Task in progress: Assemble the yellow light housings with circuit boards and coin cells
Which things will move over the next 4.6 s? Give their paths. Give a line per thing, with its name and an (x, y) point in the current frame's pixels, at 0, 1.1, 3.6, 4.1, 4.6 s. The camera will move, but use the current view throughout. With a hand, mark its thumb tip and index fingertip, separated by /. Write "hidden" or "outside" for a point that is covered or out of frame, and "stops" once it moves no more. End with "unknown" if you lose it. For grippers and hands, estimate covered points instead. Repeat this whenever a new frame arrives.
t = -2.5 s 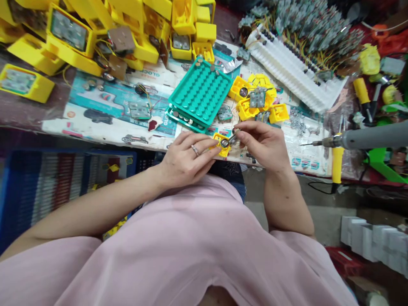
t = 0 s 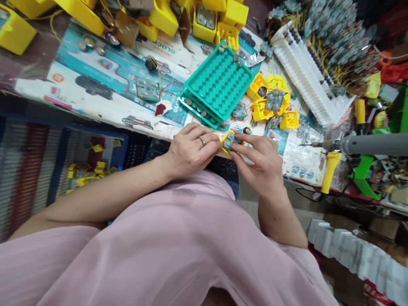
grey electric screwdriver: (370, 144) (370, 144) (394, 174) hidden hidden
left hand: (220, 148)/(221, 146) (219, 149)/(230, 148) (224, 154)/(233, 149) stops
right hand: (233, 152)/(231, 148) (233, 153)/(231, 150) (379, 180)/outside unknown

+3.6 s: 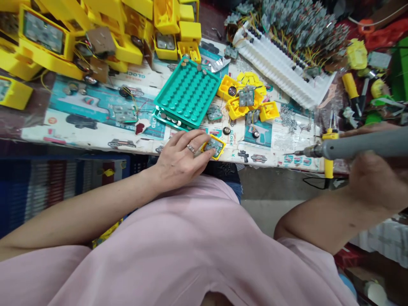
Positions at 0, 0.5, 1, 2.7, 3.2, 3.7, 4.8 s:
grey electric screwdriver: (360, 146) hidden hidden (360, 111) (367, 134) (383, 135) (383, 135)
left hand: (206, 157)/(213, 150) (204, 159)/(214, 152) (207, 156)/(214, 151) (205, 156)/(217, 147) (205, 157)/(218, 150) (209, 159)/(214, 157) (218, 160)/(219, 138)

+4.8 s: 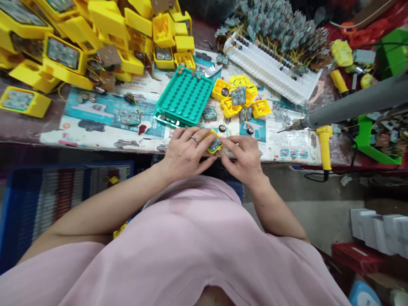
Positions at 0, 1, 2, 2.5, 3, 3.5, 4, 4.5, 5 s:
yellow light housing: (214, 144) (213, 147) (196, 154) (196, 156) (195, 157) (198, 161) (199, 162) (194, 158) (194, 158)
small circuit board with grey button pad: (214, 144) (213, 147) (196, 155) (196, 158) (195, 158) (197, 162) (198, 163) (193, 158) (193, 158)
left hand: (215, 155)/(215, 134) (208, 160)/(204, 114) (202, 166)/(198, 129) (199, 170)/(196, 126) (199, 170)/(195, 131) (201, 173)/(197, 134) (202, 173)/(198, 134) (198, 167)/(194, 131) (197, 164)/(196, 134)
right hand: (222, 150)/(218, 139) (217, 148)/(212, 133) (199, 159)/(198, 140) (198, 165)/(198, 143) (196, 166)/(198, 145) (198, 160)/(199, 152) (197, 160)/(199, 154) (196, 162)/(195, 146) (203, 153)/(194, 149)

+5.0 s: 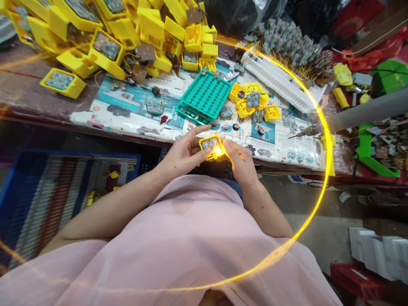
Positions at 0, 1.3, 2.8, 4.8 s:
yellow light housing: (212, 148) (216, 154) (217, 134) (220, 136)
small circuit board with grey button pad: (211, 148) (216, 154) (217, 135) (220, 136)
grey electric screwdriver: (360, 116) (360, 116) (374, 110) (334, 72)
left hand: (216, 152)/(215, 127) (214, 152)/(216, 122) (209, 140)/(215, 122) (213, 143)/(217, 132)
right hand: (222, 143)/(211, 141) (219, 145)/(215, 142) (341, 133)/(390, 104) outside/(366, 31)

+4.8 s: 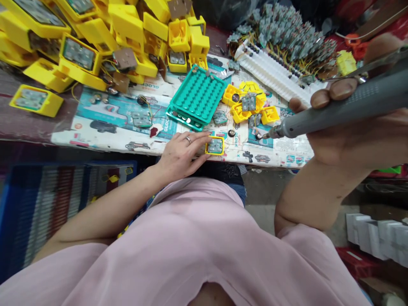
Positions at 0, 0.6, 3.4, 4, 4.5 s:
grey electric screwdriver: (341, 109) (333, 108) hidden (363, 115) (342, 119)
left hand: (208, 154)/(211, 141) (209, 155)/(211, 140) (249, 133)/(239, 137) (236, 128)/(236, 125) (211, 145)/(212, 138)

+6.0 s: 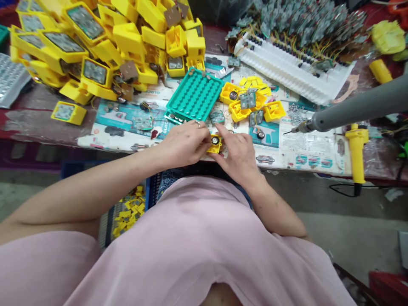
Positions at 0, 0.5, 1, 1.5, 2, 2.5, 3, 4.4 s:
yellow light housing: (215, 144) (211, 142) (210, 143) (209, 144) (208, 145) (205, 143) (199, 143) (202, 144)
small round black buzzer: (215, 140) (214, 141) (214, 140) (213, 140) (213, 142) (215, 145) (216, 148) (190, 166)
left hand: (208, 142)/(205, 143) (209, 139)/(207, 134) (212, 137)/(217, 126) (188, 131)/(192, 127) (183, 149)/(183, 143) (180, 144)/(188, 135) (177, 153)/(179, 152) (193, 146)/(185, 149)
right hand: (210, 149)/(213, 125) (208, 149)/(213, 124) (213, 147)/(220, 114) (206, 151)/(213, 128) (207, 153)/(212, 139) (206, 142)/(204, 141) (206, 146)/(205, 147) (203, 152)/(197, 134)

